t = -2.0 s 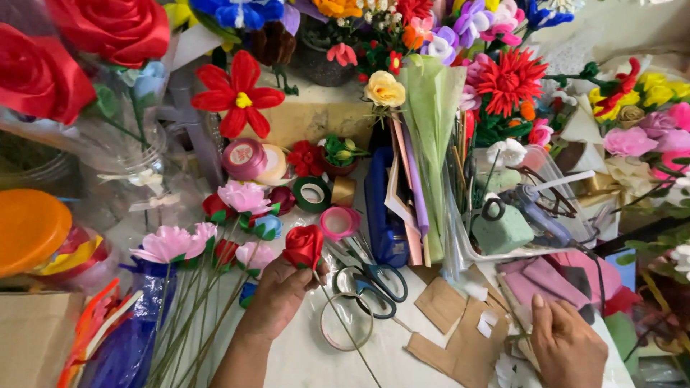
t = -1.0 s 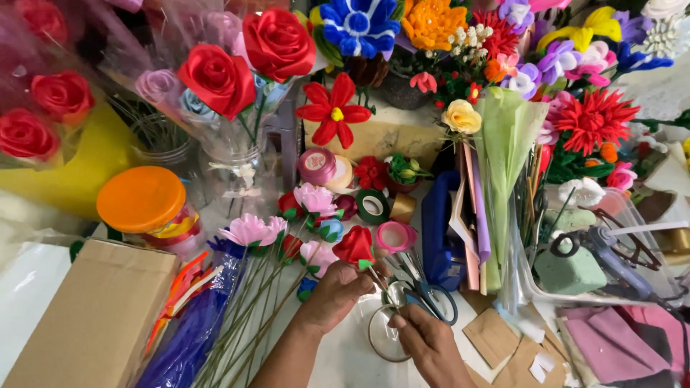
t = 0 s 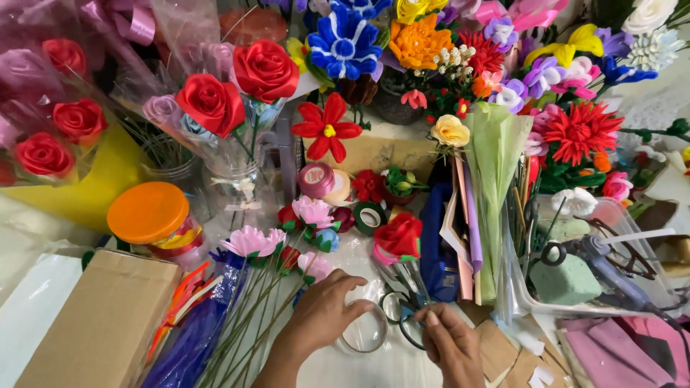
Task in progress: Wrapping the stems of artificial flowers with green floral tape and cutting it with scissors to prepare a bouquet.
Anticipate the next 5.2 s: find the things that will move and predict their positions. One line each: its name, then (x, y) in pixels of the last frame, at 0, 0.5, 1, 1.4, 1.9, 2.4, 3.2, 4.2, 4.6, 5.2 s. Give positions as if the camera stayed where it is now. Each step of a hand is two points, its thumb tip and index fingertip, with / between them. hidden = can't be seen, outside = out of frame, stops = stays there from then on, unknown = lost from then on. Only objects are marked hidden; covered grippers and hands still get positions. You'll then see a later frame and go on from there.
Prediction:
red satin rose on a wire stem: (401, 240) (342, 271) (415, 232) (405, 252) (411, 248) (403, 219) (354, 176) (313, 216) (305, 218) (299, 219)
thin roll of green floral tape: (395, 307) (395, 307) (395, 307) (390, 302) (385, 296) (367, 276) (363, 274) (351, 272) (349, 280) (349, 290)
left hand: (370, 307)/(368, 286) (363, 305)/(372, 324) (352, 313)/(345, 286) (384, 303)/(386, 295) (368, 286)/(380, 278) (360, 268)/(367, 251) (353, 266)/(361, 255) (359, 267)/(359, 269) (371, 276)/(373, 264) (369, 272)/(373, 269)
right hand: (428, 316)/(413, 322) (373, 348)/(365, 353) (429, 315)/(415, 321) (437, 320)/(432, 322) (437, 317)/(427, 319) (433, 296)/(418, 303) (389, 245)/(396, 250) (376, 259)/(378, 255) (373, 264)/(380, 263) (376, 267)/(385, 270)

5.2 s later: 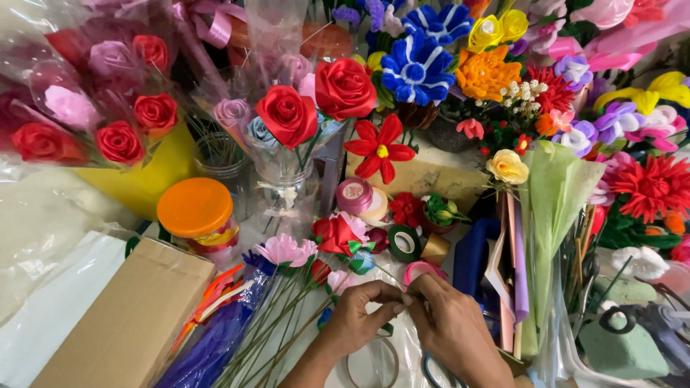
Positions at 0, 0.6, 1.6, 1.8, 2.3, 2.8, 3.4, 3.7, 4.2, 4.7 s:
red satin rose on a wire stem: (336, 236) (360, 225) (395, 220) (370, 249) (361, 258) (364, 256) (361, 260) (365, 262) (363, 261) (371, 255)
thin roll of green floral tape: (379, 320) (378, 330) (357, 328) (359, 331) (360, 327) (358, 325) (359, 334) (358, 337) (359, 333) (370, 316)
left hand: (403, 304)/(407, 302) (404, 313)/(403, 316) (387, 297)/(387, 297) (382, 287)/(388, 281) (377, 281)/(366, 298) (377, 281)/(368, 292) (380, 283)/(375, 293) (381, 283)/(377, 290) (381, 284)/(375, 294) (382, 284)/(382, 286)
right hand: (411, 300)/(420, 304) (414, 300)/(429, 308) (434, 306)/(454, 322) (431, 316)/(430, 332) (416, 323)/(411, 328) (413, 320)/(411, 323) (391, 304)/(383, 271) (394, 303)/(388, 273) (402, 302)/(386, 277) (404, 293)/(389, 271)

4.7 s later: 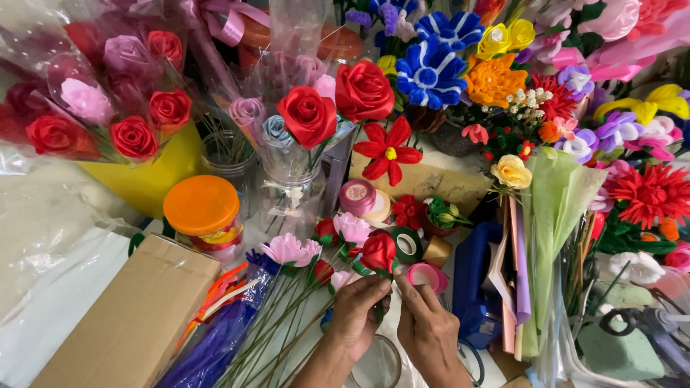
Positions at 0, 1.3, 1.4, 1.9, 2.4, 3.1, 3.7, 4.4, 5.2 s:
red satin rose on a wire stem: (378, 253) (359, 251) (361, 252) (356, 251) (358, 256) (349, 262) (358, 254) (359, 254) (369, 247)
thin roll of green floral tape: (376, 314) (357, 321) (358, 326) (363, 325) (360, 329) (358, 327) stops
left hand: (389, 282)/(388, 284) (370, 277)/(365, 284) (370, 277)/(367, 282) (371, 273)/(363, 283) (367, 283)/(363, 298) (365, 285)/(367, 289) (372, 276)/(360, 293) (368, 279)/(360, 293) (372, 273)/(367, 287)
right hand: (411, 292)/(397, 270) (393, 304)/(372, 316) (386, 311)/(367, 319) (386, 304)/(371, 298) (379, 315)/(364, 322) (385, 310)/(360, 326) (382, 302)/(367, 308) (380, 304)/(370, 318) (386, 297)/(372, 302)

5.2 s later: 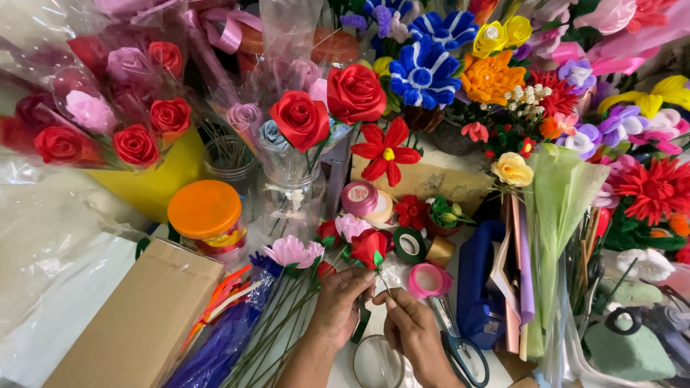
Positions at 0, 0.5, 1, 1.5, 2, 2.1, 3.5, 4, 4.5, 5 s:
red satin rose on a wire stem: (371, 249) (357, 249) (357, 247) (373, 242) (360, 250) (361, 251) (364, 258) (368, 268) (368, 268) (368, 262)
thin roll of green floral tape: (360, 324) (356, 325) (357, 323) (361, 322) (361, 325) (361, 324) (361, 323) (360, 321) (372, 317) (371, 323)
left hand: (374, 274)/(369, 288) (369, 271)/(371, 281) (370, 270)/(365, 282) (374, 272)/(376, 273) (372, 271)/(369, 285) (372, 271)/(369, 283) (374, 279)/(379, 284) (382, 288)/(383, 294) (386, 287)/(383, 297) (387, 282)/(382, 293)
right hand: (388, 299)/(374, 304) (389, 301)/(371, 317) (385, 302)/(371, 309) (402, 299)/(392, 289) (390, 302)/(382, 270) (392, 302)/(384, 269) (399, 303)/(391, 282) (406, 304)/(393, 282) (411, 301)/(391, 282) (412, 302)/(392, 281)

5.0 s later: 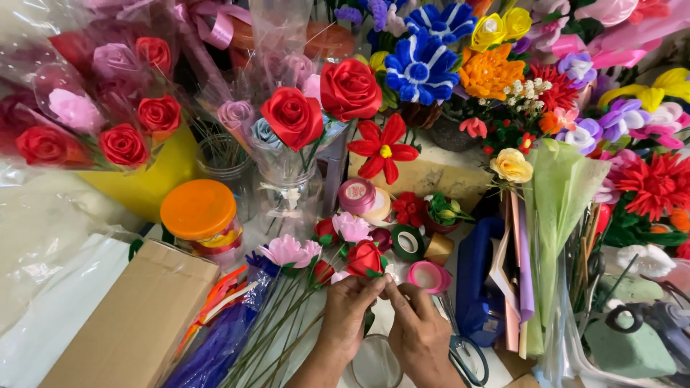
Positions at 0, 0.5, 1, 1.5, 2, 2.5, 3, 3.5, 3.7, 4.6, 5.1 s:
red satin rose on a wire stem: (364, 260) (367, 262) (371, 260) (375, 260) (351, 243) (345, 242) (335, 239) stops
left hand: (384, 280)/(379, 291) (381, 285)/(377, 296) (388, 284)/(386, 290) (391, 283)/(385, 291) (365, 269)/(362, 282) (361, 269)/(364, 271) (352, 263)/(359, 264) (361, 266)/(358, 273) (356, 268)/(361, 267) (361, 270)/(364, 272) (366, 271)/(363, 280)
right hand: (408, 299)/(388, 278) (396, 295)/(380, 308) (394, 301)/(388, 308) (401, 299)/(395, 291) (387, 304)/(373, 312) (379, 307)/(367, 308) (378, 304)/(363, 316) (386, 302)/(372, 309) (385, 308)/(371, 294) (377, 305)/(361, 317) (379, 303)/(367, 311)

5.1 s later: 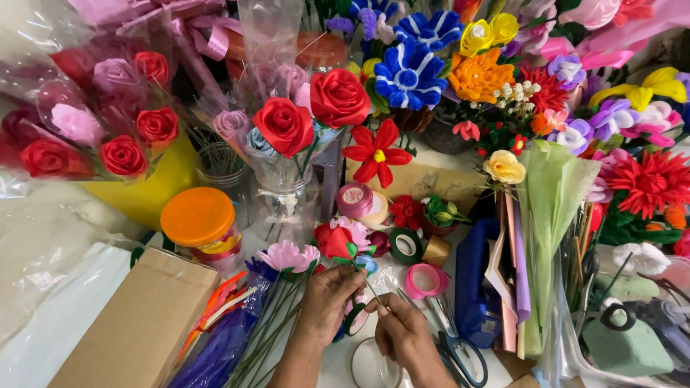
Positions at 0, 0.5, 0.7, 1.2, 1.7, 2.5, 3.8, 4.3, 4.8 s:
red satin rose on a wire stem: (336, 242) (344, 239) (336, 240) (335, 239) (344, 236) (345, 233) (365, 241) (361, 241) (367, 238)
thin roll of green floral tape: (357, 319) (357, 318) (357, 319) (357, 318) (358, 320) (359, 317) (357, 320) (372, 333) (395, 331)
left hand: (364, 275)/(362, 283) (367, 279)/(365, 284) (365, 279)/(369, 281) (370, 278)/(367, 285) (369, 282)/(375, 278) (370, 283)/(378, 280) (370, 285)/(383, 291) (371, 286)/(385, 292) (375, 286)/(389, 286)
right hand: (378, 306)/(366, 314) (379, 305)/(368, 314) (378, 304)/(369, 314) (377, 307)/(371, 315) (378, 304)/(373, 321) (375, 307)/(374, 315) (373, 305)/(360, 288) (376, 304)/(378, 309) (385, 299)/(392, 308)

